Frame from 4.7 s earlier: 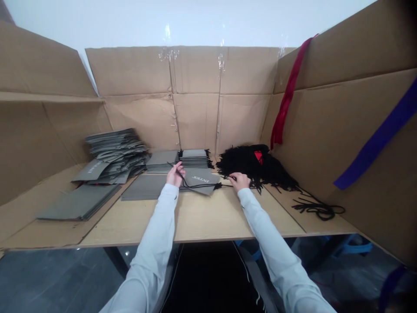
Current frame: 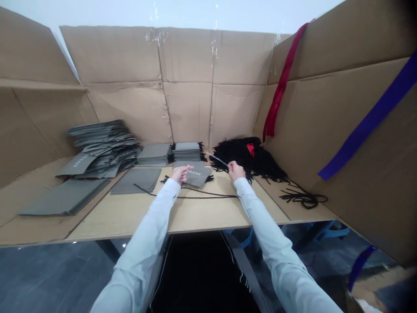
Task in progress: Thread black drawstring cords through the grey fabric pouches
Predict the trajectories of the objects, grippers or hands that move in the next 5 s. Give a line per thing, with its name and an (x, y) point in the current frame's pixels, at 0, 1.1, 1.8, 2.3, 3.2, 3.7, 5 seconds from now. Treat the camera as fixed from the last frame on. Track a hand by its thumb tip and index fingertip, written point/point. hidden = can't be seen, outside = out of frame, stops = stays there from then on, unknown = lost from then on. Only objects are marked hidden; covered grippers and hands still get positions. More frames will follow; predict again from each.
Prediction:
long thin threading needle: (220, 161) (200, 168) (199, 170) (201, 173) (204, 172) (204, 172) (207, 180)
left hand: (190, 166)/(192, 168) (186, 167)/(191, 168) (191, 168)/(192, 171) (194, 175)/(188, 163) (198, 172)/(196, 174) stops
right hand: (229, 168)/(229, 167) (201, 169)/(201, 171) (201, 171)/(201, 173) (201, 174)/(201, 174) (203, 173)/(203, 174) (203, 172)/(202, 173) (198, 175)/(197, 175)

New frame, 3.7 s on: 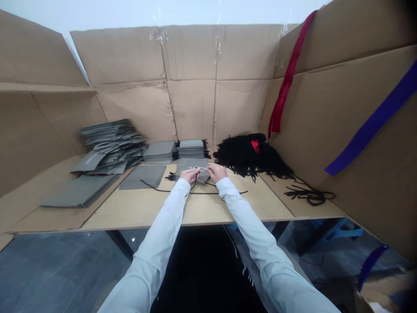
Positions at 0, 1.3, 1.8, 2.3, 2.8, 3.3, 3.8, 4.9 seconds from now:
grey INTEX fabric pouch: (201, 177) (201, 177) (194, 170) (194, 168) (194, 166) (195, 164) (195, 165) (196, 176)
black drawstring cord: (195, 183) (204, 185) (208, 187) (209, 186) (214, 182) (213, 184) (212, 187) (213, 189)
long thin threading needle: (207, 169) (210, 176) (224, 174) (240, 183) (232, 166) (225, 171) (224, 173) (225, 176)
left hand: (200, 169)/(200, 170) (200, 167)/(200, 170) (189, 174)/(176, 168) (187, 167)/(176, 165) unknown
right hand: (206, 169)/(205, 169) (201, 172)/(201, 172) (215, 169)/(215, 169) (220, 166)/(220, 166) (227, 156)/(226, 156) (211, 162)/(211, 163) (209, 163)/(206, 165) (206, 167)/(207, 168)

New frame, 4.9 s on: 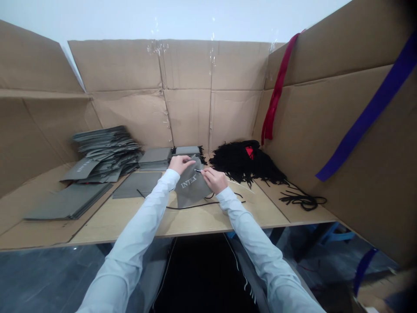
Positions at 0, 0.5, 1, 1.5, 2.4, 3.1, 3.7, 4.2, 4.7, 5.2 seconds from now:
grey INTEX fabric pouch: (194, 184) (198, 172) (201, 175) (204, 176) (205, 173) (199, 169) (183, 150) (192, 174) (195, 178) (196, 177)
black drawstring cord: (210, 197) (212, 191) (215, 192) (218, 194) (220, 192) (216, 188) (218, 184) (216, 200) (215, 203) (215, 203)
long thin threading needle: (222, 183) (239, 177) (242, 175) (244, 172) (244, 168) (235, 169) (236, 161) (225, 180) (209, 178) (209, 178)
left hand: (196, 162)/(192, 162) (198, 161)/(194, 156) (196, 165)/(191, 161) (198, 165)/(194, 165) (196, 163)/(191, 164) (190, 164)/(190, 164) (170, 142)/(168, 139) (193, 180)/(192, 179) (195, 182)/(193, 181) (195, 183)/(194, 182)
right hand: (203, 174)/(204, 176) (210, 173)/(207, 169) (212, 171)/(212, 171) (212, 168)/(213, 170) (211, 166)/(211, 168) (208, 164)/(208, 164) (209, 158)/(204, 153) (205, 175)/(203, 174) (202, 182)/(204, 185) (204, 182)/(203, 183)

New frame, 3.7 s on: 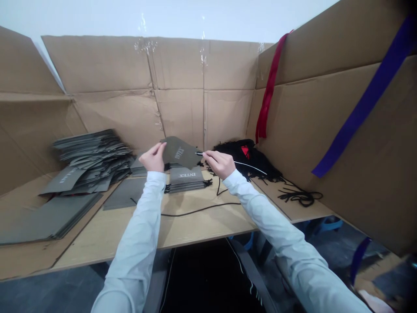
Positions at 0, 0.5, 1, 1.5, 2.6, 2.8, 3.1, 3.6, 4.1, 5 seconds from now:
grey INTEX fabric pouch: (179, 153) (190, 178) (193, 181) stops
black drawstring cord: (219, 188) (217, 203) (216, 207) (216, 207) (215, 206) (216, 206) (219, 203) (217, 203) (216, 197) (205, 197)
long thin threading needle: (236, 163) (225, 182) (207, 181) (208, 180) (206, 185) (207, 185) (212, 185) (233, 176) (230, 162) (206, 153)
left hand: (165, 145)/(162, 143) (191, 184)/(190, 182) (193, 186)/(191, 185) (193, 187)/(192, 185) (193, 187)/(194, 187) (195, 189)/(196, 189) (198, 191)/(200, 191) (196, 190)/(197, 189) (194, 185)/(195, 184) (189, 177)/(188, 175)
right hand: (208, 160)/(203, 156) (204, 178)/(201, 177) (201, 186)/(202, 188) (202, 186)/(202, 186) (201, 187)/(199, 186) (202, 189)/(200, 188) (205, 191)/(205, 191) (202, 187)/(200, 185) (199, 179)/(194, 176) (219, 133)/(221, 130)

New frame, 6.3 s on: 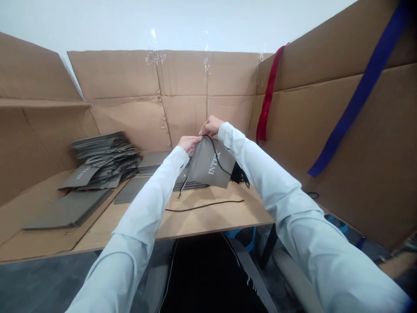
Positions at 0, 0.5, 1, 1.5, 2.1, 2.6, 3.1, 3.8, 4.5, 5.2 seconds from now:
grey INTEX fabric pouch: (210, 163) (207, 163) (206, 171) (214, 182) (216, 196) (215, 198) (216, 198) (216, 193) (214, 193) (210, 198)
black drawstring cord: (218, 161) (220, 164) (216, 177) (230, 185) (234, 193) (234, 194) (236, 204) (234, 203) (233, 204) (226, 214)
long thin threading needle: (190, 167) (189, 168) (187, 167) (192, 179) (188, 191) (187, 192) (187, 193) (186, 184) stops
left hand: (204, 139)/(202, 140) (199, 145)/(201, 139) (199, 156)/(197, 153) (192, 175)/(192, 178) (194, 189)/(194, 191) (193, 190)/(193, 192) (193, 190)/(193, 192) (184, 188)/(186, 183) (184, 184)/(186, 180) (184, 180)/(186, 177)
right hand: (199, 132)/(201, 130) (198, 135)/(198, 135) (203, 142)/(203, 142) (215, 154)/(216, 155) (223, 168)/(224, 166) (223, 167)/(224, 167) (218, 175)/(219, 172) (221, 174)/(223, 170) (221, 175)/(223, 166) (199, 183)/(199, 181)

